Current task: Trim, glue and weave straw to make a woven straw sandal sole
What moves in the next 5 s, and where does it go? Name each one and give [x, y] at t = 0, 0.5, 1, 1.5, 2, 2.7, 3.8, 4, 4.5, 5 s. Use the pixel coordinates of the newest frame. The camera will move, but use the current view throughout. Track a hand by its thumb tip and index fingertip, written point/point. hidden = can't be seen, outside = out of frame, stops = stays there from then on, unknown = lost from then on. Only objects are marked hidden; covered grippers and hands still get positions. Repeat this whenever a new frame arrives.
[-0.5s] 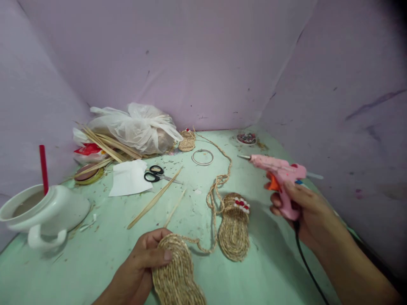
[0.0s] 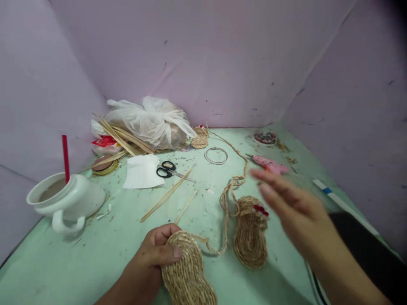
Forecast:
pale flat straw strip: [187, 206] [187, 206] [187, 206] [187, 206] [187, 206] [187, 206] [157, 199] [159, 200] [169, 203] [175, 198]
braided straw rope: [230, 193] [230, 195] [235, 193] [235, 194] [237, 196] [235, 195] [235, 195] [235, 194] [237, 199] [237, 200]
left hand: [183, 253]/[182, 247] [185, 255]/[185, 247] [187, 247]/[184, 244] [188, 242]/[184, 240] [185, 239]/[181, 234] [180, 237]/[180, 223] [168, 226]/[177, 221] [176, 240]/[185, 235] [179, 252]/[196, 234] [173, 234]/[190, 218]
right hand: [257, 187]/[249, 176] [203, 243]/[195, 252] [215, 250]/[198, 240] [211, 244]/[201, 248] [214, 263]/[201, 272] [209, 269]/[198, 267] [205, 270]/[196, 271] [207, 271]/[198, 274] [204, 278]/[197, 276] [204, 281]/[196, 277]

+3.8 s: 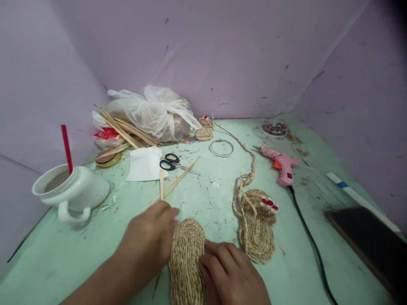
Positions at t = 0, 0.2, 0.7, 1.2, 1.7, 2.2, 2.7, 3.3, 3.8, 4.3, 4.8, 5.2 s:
plain woven straw sole: [188, 263] [191, 262] [192, 268] [189, 268] [192, 277] [192, 279] [193, 277] [193, 277] [193, 277] [193, 277] [193, 277] [197, 266]
pale flat straw strip: [162, 191] [164, 192] [173, 195] [180, 191] [165, 197] [156, 213] [121, 280] outside [160, 214] [174, 162] [147, 173] [143, 175]
tan pointed straw strip: [175, 184] [175, 184] [175, 184] [175, 184] [175, 184] [175, 184] [175, 184] [175, 184] [175, 184] [175, 184] [149, 182] [130, 195]
braided straw rope: [242, 188] [242, 187] [244, 193] [246, 194] [240, 201] [223, 213] [266, 182] stops
left hand: [173, 218]/[182, 213] [181, 231]/[190, 227] [184, 243]/[202, 226] [178, 226]/[195, 210] [164, 210]/[158, 218] [159, 249]/[159, 254] [159, 232]/[180, 224] [152, 276]/[198, 247] [192, 216]/[200, 212] [168, 175]/[159, 182] [134, 184]/[131, 186] [174, 175]/[182, 170]
right hand: [211, 262]/[202, 263] [213, 263]/[203, 266] [210, 270]/[203, 267] [209, 272]/[201, 268] [214, 266]/[204, 261] [209, 268]/[202, 261] [222, 245]/[215, 230] [182, 224]/[179, 241] [236, 151]/[249, 183] [312, 119]/[313, 126] [227, 206]/[239, 225] unknown

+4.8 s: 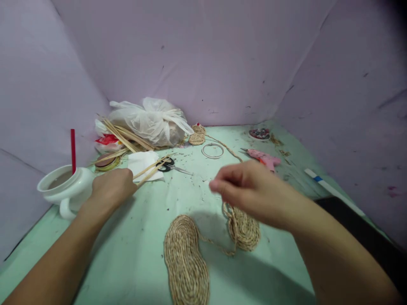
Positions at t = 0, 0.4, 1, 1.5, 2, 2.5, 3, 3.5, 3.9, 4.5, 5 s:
plain woven straw sole: [186, 261] [189, 251] [194, 237] [216, 221] [214, 219] [202, 222] [208, 231] [207, 225] [202, 217] [247, 177] [232, 188]
black-handled scissors: [170, 166] [167, 162] [177, 167] [157, 124] [187, 200] [185, 195] [186, 196] [184, 193] [182, 190] [188, 208] [197, 219]
pale flat straw strip: [145, 171] [142, 172] [138, 173] [134, 175] stops
tan pointed straw strip: [146, 179] [132, 190] stops
left hand: [132, 183]/[129, 185] [169, 175]/[177, 171] [168, 171]/[176, 167] [165, 134]/[163, 123] [195, 204]/[190, 198] [195, 200]/[187, 192] [196, 201]/[186, 192] [196, 201]/[183, 190] [192, 192]/[180, 186] [179, 226]/[186, 227] [187, 234]/[197, 241]

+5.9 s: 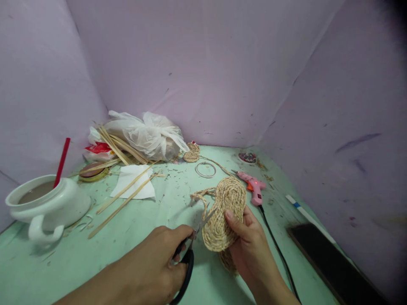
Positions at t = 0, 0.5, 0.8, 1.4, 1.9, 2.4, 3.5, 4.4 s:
plain woven straw sole: [225, 214] [224, 214] [225, 213] [222, 215] [222, 217] [224, 216] [206, 220] [194, 215]
black-handled scissors: [190, 241] [190, 240] [190, 239] [190, 240] [190, 241] [193, 238] [164, 191] [164, 191]
left hand: [181, 265]/[192, 266] [179, 267]/[192, 268] [181, 263]/[191, 262] [179, 265]/[192, 259] [179, 265]/[194, 259] [179, 260]/[195, 258] [179, 225]/[185, 234] [173, 219]/[179, 226]
right hand: [227, 209]/[230, 189] [226, 209]/[228, 190] [227, 209]/[229, 189] [226, 210]/[229, 191] [225, 212]/[230, 190] [226, 211]/[232, 191] [227, 223]/[232, 196] unknown

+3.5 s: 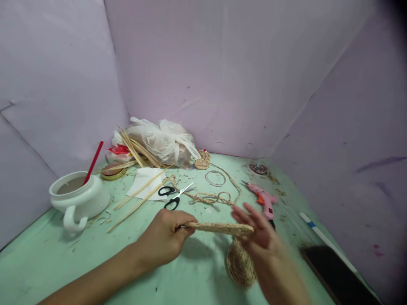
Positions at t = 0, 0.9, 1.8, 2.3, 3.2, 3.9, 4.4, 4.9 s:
pink hot glue gun: [264, 197] hidden [247, 230] [245, 232] [248, 232] [245, 232] [249, 231] [253, 232]
plain woven straw sole: [218, 228] [206, 225] [197, 229] [197, 230] [198, 230] [197, 228] [198, 228] [201, 227]
left hand: [192, 229]/[197, 239] [185, 223]/[191, 230] [187, 224]/[193, 234] [187, 225]/[194, 234] [187, 226]/[192, 234] [189, 226]/[193, 234] [188, 225]/[197, 231] [184, 226]/[198, 227]

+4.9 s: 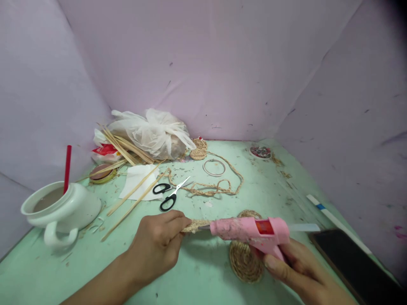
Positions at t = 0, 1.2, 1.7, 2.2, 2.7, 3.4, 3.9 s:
pink hot glue gun: [256, 231] [281, 192] [265, 184] [268, 191] stops
plain woven straw sole: [200, 225] [180, 261] [180, 261] [180, 261] [180, 261] [180, 261] [197, 245]
woven straw sandal with red and white trim: [247, 253] [247, 253] [247, 253] [247, 253] [247, 253] [247, 253] [240, 247]
left hand: [179, 231]/[195, 229] [167, 207]/[164, 213] [158, 215]/[137, 234] [153, 220]/[152, 230] [155, 227]/[154, 242] [166, 254]/[162, 239] [191, 268]/[189, 232]
right hand: [262, 256]/[247, 246] [274, 203]/[273, 202] [265, 195]/[266, 189] [273, 195]/[281, 182] [251, 227]/[245, 217] [274, 251]/[273, 233] [244, 268]/[248, 220]

